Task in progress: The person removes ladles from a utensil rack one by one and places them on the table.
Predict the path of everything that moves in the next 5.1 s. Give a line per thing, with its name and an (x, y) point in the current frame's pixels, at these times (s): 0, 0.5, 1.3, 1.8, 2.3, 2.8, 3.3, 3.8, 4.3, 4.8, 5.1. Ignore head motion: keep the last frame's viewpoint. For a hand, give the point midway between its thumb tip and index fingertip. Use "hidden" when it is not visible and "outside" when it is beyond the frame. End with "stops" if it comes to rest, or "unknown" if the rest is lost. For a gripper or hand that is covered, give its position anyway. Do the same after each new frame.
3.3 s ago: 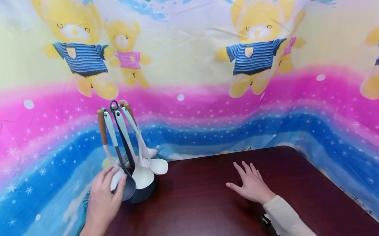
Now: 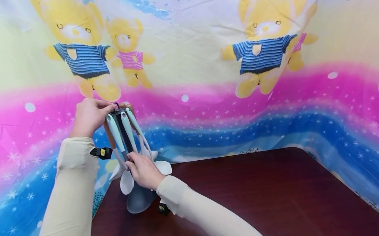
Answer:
dark gray ladle with mint handle: (128, 165) (136, 165) (179, 177) (176, 194) (165, 202) (163, 203) stops
white ladle with mint handle: (134, 147) (134, 147) (134, 147) (134, 147) (134, 147) (134, 147) (134, 147) (134, 147) (134, 147) (134, 156) (134, 157)
right hand: (126, 164) (136, 163) (177, 170) (176, 186) (165, 192) (165, 195) (165, 194) (159, 208) (143, 171) (135, 158) (133, 159)

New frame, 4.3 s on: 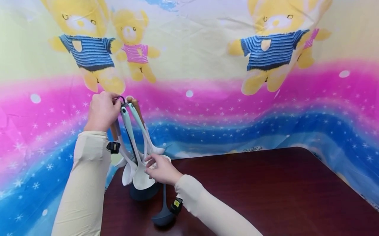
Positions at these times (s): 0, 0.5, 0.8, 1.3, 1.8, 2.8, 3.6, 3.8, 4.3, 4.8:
white ladle with mint handle: (137, 151) (137, 152) (137, 152) (138, 155) (140, 154) (176, 166) (184, 186) (182, 189) (177, 190) (176, 191)
right hand: (146, 166) (138, 153) (136, 153) (137, 156) (139, 155) (175, 160) (184, 180) (182, 183) (178, 185) (179, 189)

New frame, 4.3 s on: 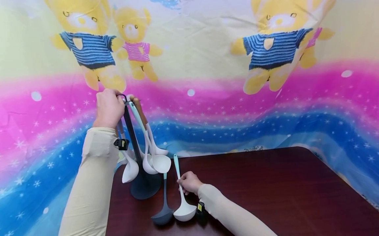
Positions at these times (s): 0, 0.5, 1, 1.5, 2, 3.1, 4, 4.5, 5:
white ladle with mint handle: (181, 189) (180, 191) (183, 193) (181, 202) stops
white ladle with mint handle: (149, 141) (149, 141) (149, 141) (149, 141) (149, 141) (149, 146) (149, 149) (151, 149) (159, 149)
right hand: (179, 185) (180, 189) (181, 186) (180, 179) (165, 162) (150, 153) (149, 154) (150, 154) (158, 153)

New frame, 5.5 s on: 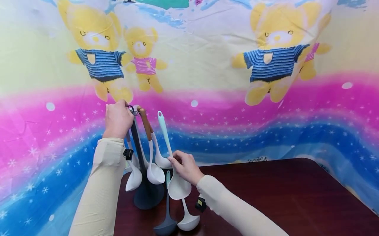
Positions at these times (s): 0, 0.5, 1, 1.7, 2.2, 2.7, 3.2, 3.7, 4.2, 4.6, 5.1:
white ladle with mint handle: (172, 157) (182, 160) (191, 166) (203, 186) (200, 195) (202, 200) (200, 199) (204, 203) stops
right hand: (170, 160) (180, 162) (190, 168) (202, 187) (201, 197) (201, 200) (201, 198) (194, 180) (162, 161) (153, 156) (151, 156)

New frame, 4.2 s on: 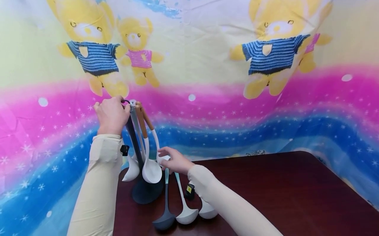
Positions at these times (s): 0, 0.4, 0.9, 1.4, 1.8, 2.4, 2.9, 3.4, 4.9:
white ladle with wooden handle: (147, 144) (147, 144) (149, 146) (152, 146) (153, 144) (155, 145) (158, 143) (162, 145) (204, 162)
right hand: (160, 157) (150, 152) (148, 152) (150, 150) (152, 149) (153, 149) (156, 148) (162, 150) (203, 164)

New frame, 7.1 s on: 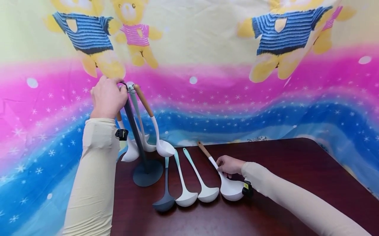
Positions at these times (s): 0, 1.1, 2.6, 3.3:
white ladle with wooden handle: (218, 169) (219, 170) (223, 184) (223, 184)
right hand: (219, 170) (220, 169) (185, 148) (157, 135)

